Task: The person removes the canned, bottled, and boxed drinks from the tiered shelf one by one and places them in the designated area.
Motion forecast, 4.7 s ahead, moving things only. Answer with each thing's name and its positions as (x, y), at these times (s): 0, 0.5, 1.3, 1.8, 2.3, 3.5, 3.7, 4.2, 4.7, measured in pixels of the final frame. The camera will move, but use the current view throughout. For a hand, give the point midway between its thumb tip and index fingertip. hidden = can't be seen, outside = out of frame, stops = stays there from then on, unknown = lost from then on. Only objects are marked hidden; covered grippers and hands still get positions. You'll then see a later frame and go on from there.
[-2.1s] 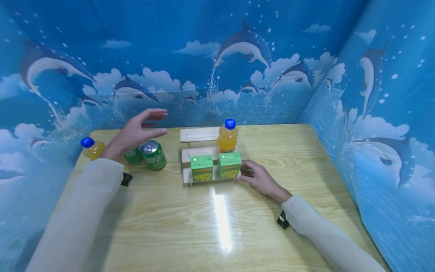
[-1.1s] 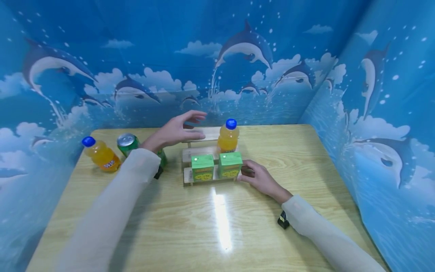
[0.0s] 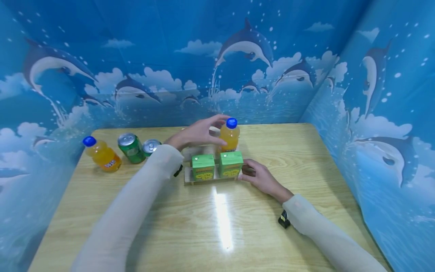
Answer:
orange soda bottle with blue cap: (230, 137) (230, 136) (230, 137) (229, 135) (224, 129) (183, 118) (174, 117) (154, 120) (136, 126)
left hand: (230, 131) (231, 134) (231, 136) (231, 132) (226, 124) (183, 112) (175, 110) (153, 113) (134, 117)

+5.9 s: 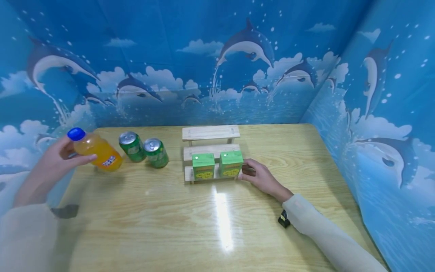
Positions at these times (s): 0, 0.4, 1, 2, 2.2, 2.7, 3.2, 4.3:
orange soda bottle with blue cap: (96, 150) (89, 158) (85, 169) (82, 177) stops
left hand: (94, 142) (84, 150) (79, 161) (79, 169) (79, 169) (76, 166) (70, 150) (108, 131)

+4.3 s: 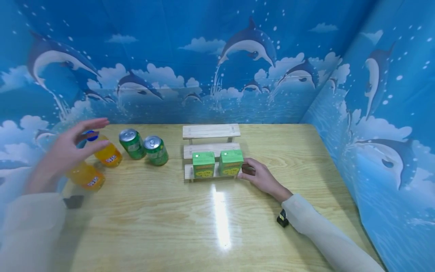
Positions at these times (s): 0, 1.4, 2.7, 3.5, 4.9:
green drink carton: (204, 164) (204, 164) (204, 164) (203, 164) (164, 162)
left hand: (109, 128) (189, 148) (210, 162) (209, 161) (167, 155)

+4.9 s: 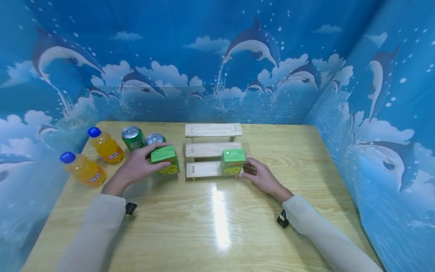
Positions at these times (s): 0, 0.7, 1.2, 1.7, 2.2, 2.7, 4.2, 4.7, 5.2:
green drink carton: (166, 160) (141, 160) (131, 161) stops
left hand: (170, 153) (144, 151) (133, 151) (129, 150) (130, 152) (130, 152) (145, 137) (168, 138) (185, 138)

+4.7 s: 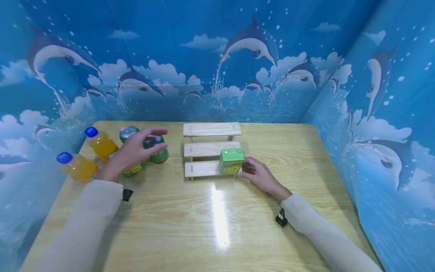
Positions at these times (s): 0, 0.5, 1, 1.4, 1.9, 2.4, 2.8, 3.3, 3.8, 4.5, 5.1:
green drink carton: (232, 161) (232, 161) (232, 161) (232, 161) (232, 161) (232, 161) (232, 160) (232, 161) (227, 159) (203, 159) (182, 158)
left hand: (166, 138) (183, 138) (199, 141) (212, 145) (226, 151) (235, 156) (237, 158) (238, 158) (233, 155) (209, 154) (186, 153)

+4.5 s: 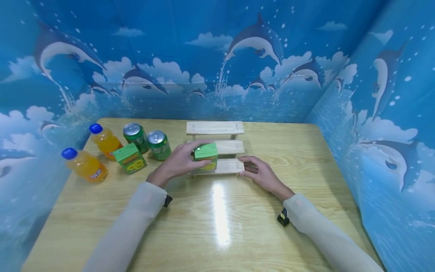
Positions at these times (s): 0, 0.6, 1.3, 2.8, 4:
green drink carton: (206, 157) (184, 156) (161, 163) (121, 178) (111, 185)
left hand: (212, 152) (189, 151) (165, 156) (124, 170) (112, 176)

